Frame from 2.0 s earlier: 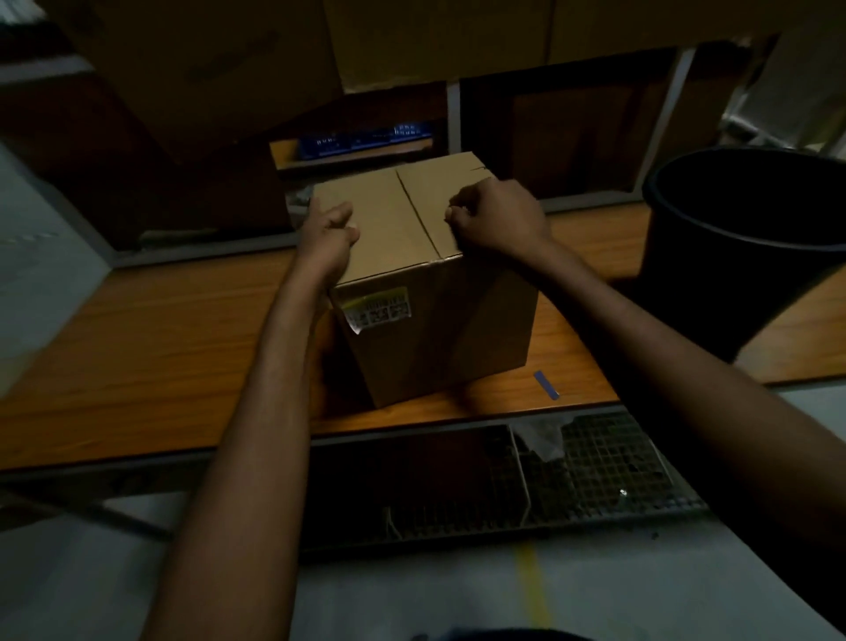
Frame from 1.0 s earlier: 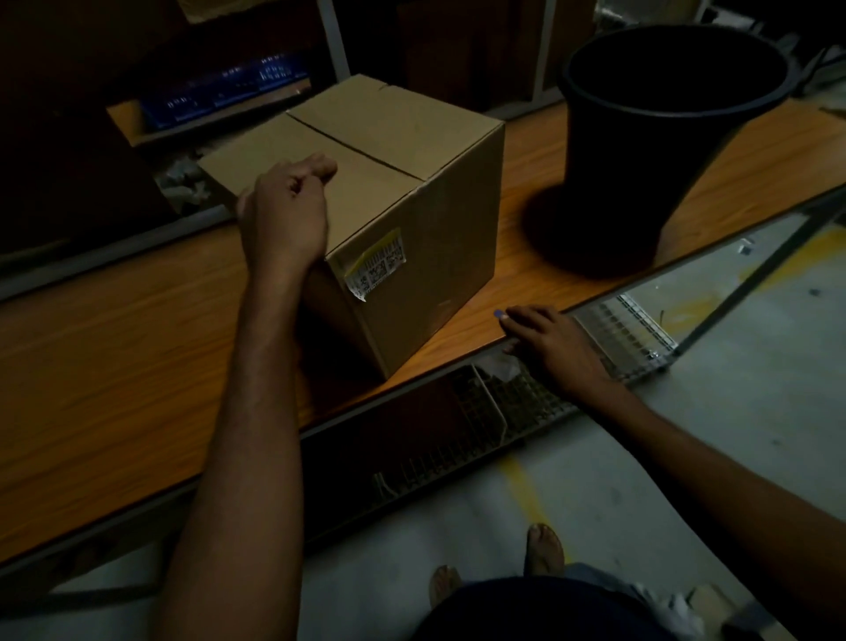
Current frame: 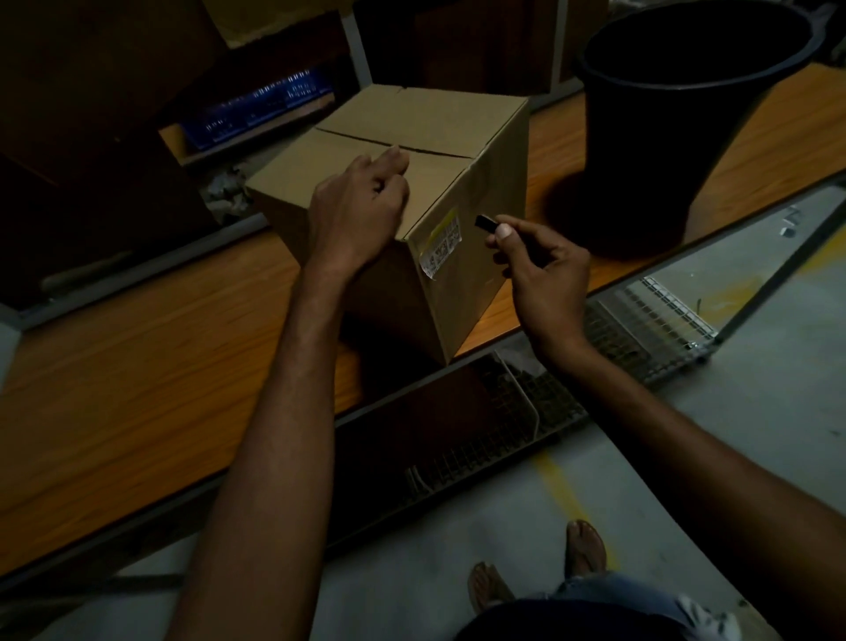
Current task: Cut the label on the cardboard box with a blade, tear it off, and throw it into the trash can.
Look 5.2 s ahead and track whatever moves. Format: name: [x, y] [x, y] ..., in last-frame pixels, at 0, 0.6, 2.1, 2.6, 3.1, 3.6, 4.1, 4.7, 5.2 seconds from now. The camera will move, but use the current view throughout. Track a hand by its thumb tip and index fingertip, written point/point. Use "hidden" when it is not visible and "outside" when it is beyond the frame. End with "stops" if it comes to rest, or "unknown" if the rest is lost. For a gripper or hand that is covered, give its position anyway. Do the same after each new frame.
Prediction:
brown cardboard box: [403, 211] [404, 201] [422, 199] [419, 203] stops
small blue blade: [490, 226] [542, 212] [479, 287] [465, 282] [465, 275] [482, 283] [462, 284] [462, 267] [473, 263]
left hand: [397, 172]/[400, 149] [394, 170]/[399, 145] [415, 144]/[418, 150] [414, 145]/[422, 171] [413, 146]/[420, 174] [412, 147]/[427, 179] [409, 151]/[423, 177] [410, 151]/[423, 185] [410, 152]/[420, 188]
right hand: [508, 228]/[501, 217] [542, 224]/[530, 225] [482, 301]/[487, 283] [465, 296]/[474, 277] [467, 291]/[477, 275] [492, 299]/[485, 289] [464, 302]/[469, 286] [464, 285]/[470, 271] [480, 282]/[485, 269]

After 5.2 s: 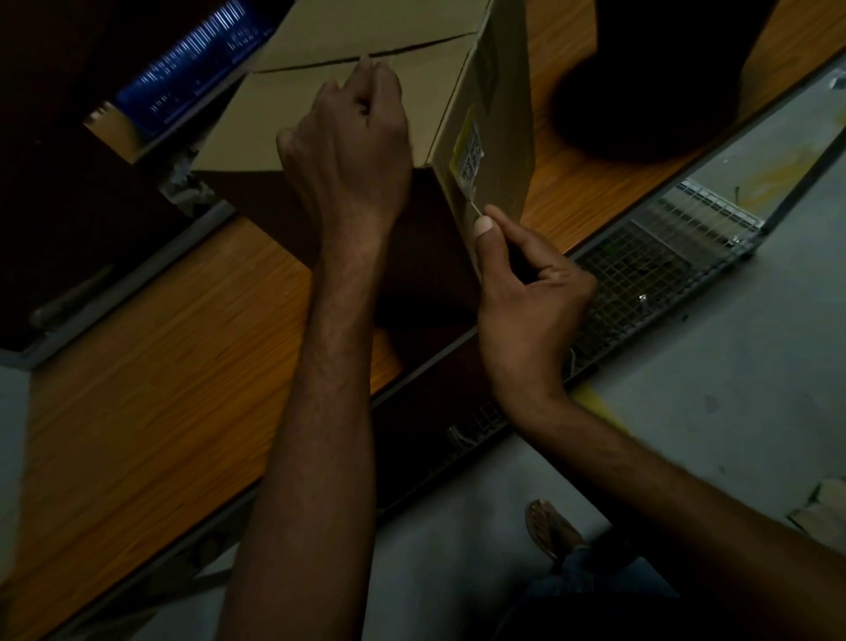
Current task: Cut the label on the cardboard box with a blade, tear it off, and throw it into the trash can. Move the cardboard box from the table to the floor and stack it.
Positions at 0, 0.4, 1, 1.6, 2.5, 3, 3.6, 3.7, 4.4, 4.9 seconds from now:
brown cardboard box: [390, 145] [389, 144] [389, 144] [385, 139] [395, 130] [393, 126] [393, 125] [392, 123] [403, 109] [406, 109]
small blue blade: [477, 210] [482, 222] [469, 190] [514, 193] [577, 177] hidden hidden hidden [589, 173] [589, 173]
white and yellow barcode label: [468, 156] [468, 156] [468, 156] [468, 156] [468, 156] [468, 156] [513, 143] [555, 137] outside hidden
left hand: [364, 71]/[389, 121] [365, 62]/[393, 112] [360, 68]/[387, 108] [362, 62]/[386, 103] [380, 41]/[375, 50] [378, 42]/[376, 48] [375, 54]/[397, 97] [374, 55]/[397, 103] [400, 15]/[389, 26] [404, 24]/[390, 21]
right hand: [490, 231]/[494, 213] [495, 245]/[497, 225] [488, 211]/[493, 196] [534, 207]/[537, 199] [579, 188]/[572, 182] [536, 145]/[528, 139] [547, 148]/[540, 161] [576, 137]/[567, 147] outside outside

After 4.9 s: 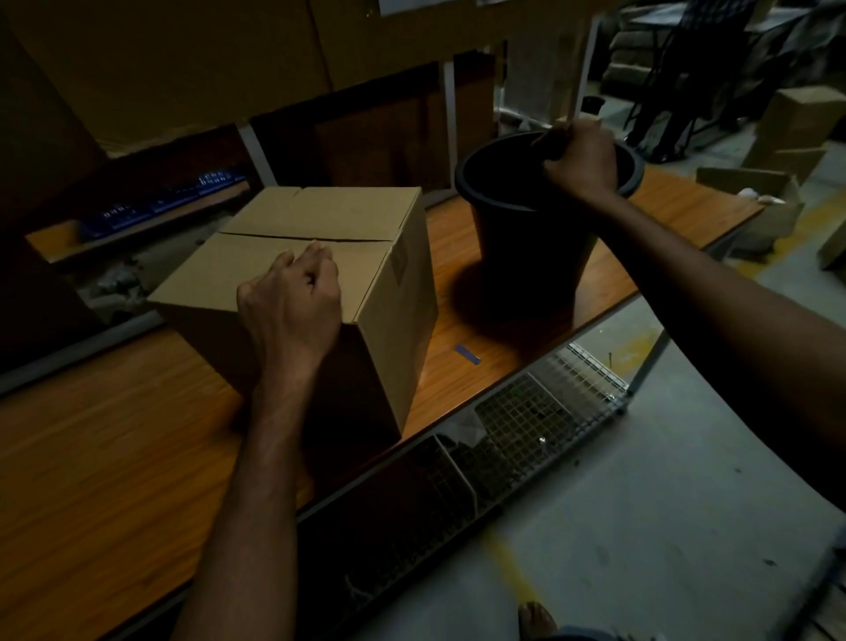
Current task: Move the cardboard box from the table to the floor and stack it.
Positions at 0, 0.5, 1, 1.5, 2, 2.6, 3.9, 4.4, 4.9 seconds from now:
left hand: [323, 255]/[319, 241] [307, 263]/[315, 242] [307, 270]/[317, 245] [310, 272]/[320, 248] [310, 271]/[320, 246] [311, 272]/[322, 245] [309, 274]/[319, 249] [310, 273]/[321, 248] [282, 281]/[306, 258]
right hand: [553, 158]/[539, 142] [379, 351]/[376, 317] [366, 349]/[372, 306] [366, 366]/[374, 327] [377, 334]/[386, 300] [373, 328]/[383, 291] [365, 330]/[372, 293] [378, 326]/[385, 297] [392, 228]/[389, 217]

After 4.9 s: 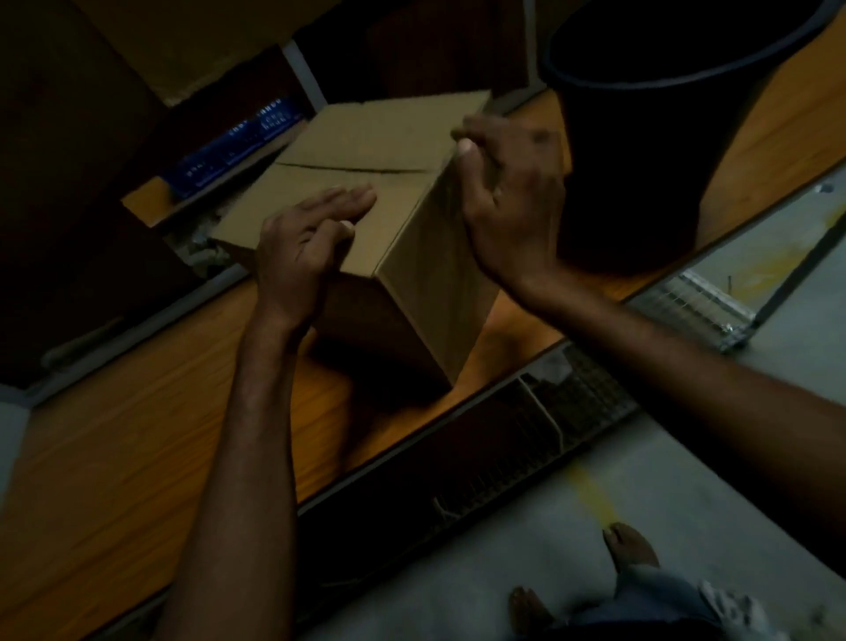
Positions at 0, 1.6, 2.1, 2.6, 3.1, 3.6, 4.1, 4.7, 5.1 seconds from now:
brown cardboard box: [377, 238] [272, 295] outside outside outside outside outside outside outside
left hand: [342, 220]/[365, 191] [85, 269]/[65, 268] outside unknown
right hand: [461, 139]/[456, 127] [217, 184]/[213, 132] outside outside outside outside outside outside outside

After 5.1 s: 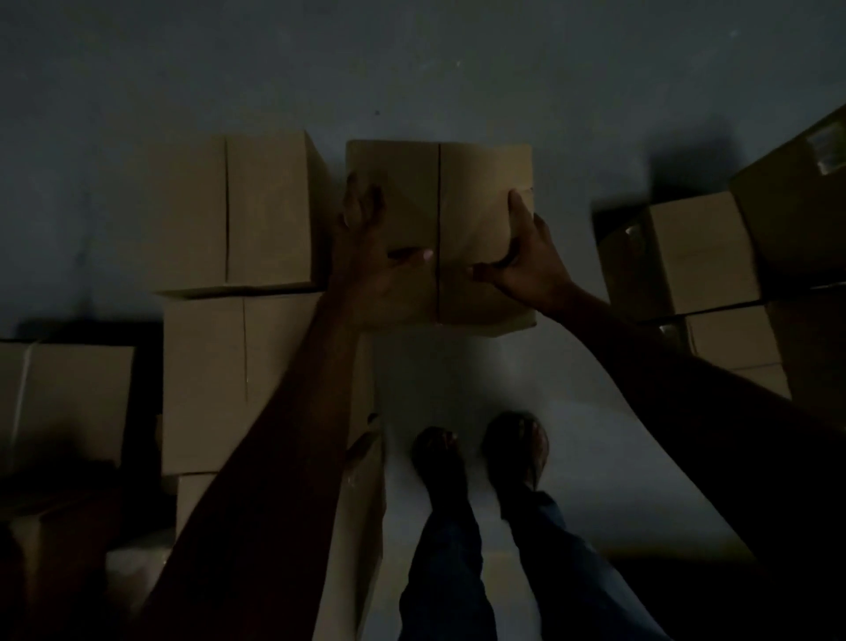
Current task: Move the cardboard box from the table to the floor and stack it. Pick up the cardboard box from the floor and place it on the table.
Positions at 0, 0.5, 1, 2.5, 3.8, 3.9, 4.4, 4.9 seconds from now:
brown cardboard box: [439, 235] [412, 206] [392, 202] [415, 212] hidden hidden hidden hidden
cardboard box with shiny clear tape: [812, 350] [812, 350] [812, 350] [812, 350] outside outside outside outside
left hand: [435, 252]/[378, 188] [408, 227]/[367, 188] [387, 221]/[362, 190] [513, 249]/[495, 206] outside outside outside outside
right hand: [467, 272]/[519, 194] [440, 237]/[476, 170] [424, 222]/[451, 173] [625, 294]/[650, 256] outside outside outside outside

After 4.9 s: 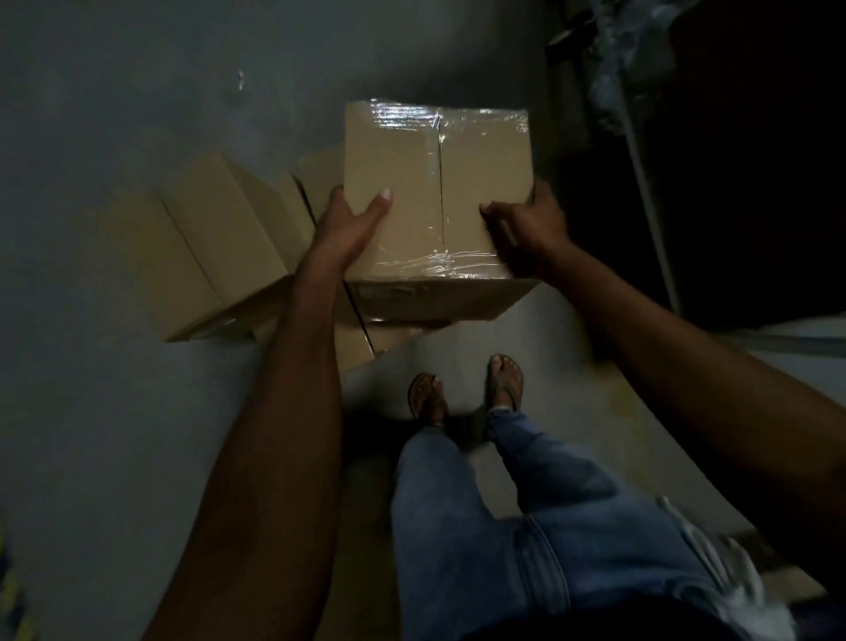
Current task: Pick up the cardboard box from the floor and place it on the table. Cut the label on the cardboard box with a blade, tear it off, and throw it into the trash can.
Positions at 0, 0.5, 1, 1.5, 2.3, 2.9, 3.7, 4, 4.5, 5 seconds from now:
cardboard box with shiny clear tape: [439, 211] [662, 385] outside outside hidden hidden hidden hidden hidden hidden
left hand: [398, 193]/[364, 193] [629, 317]/[580, 285] outside outside unknown
right hand: [495, 214]/[521, 196] [713, 393]/[759, 390] outside outside unknown

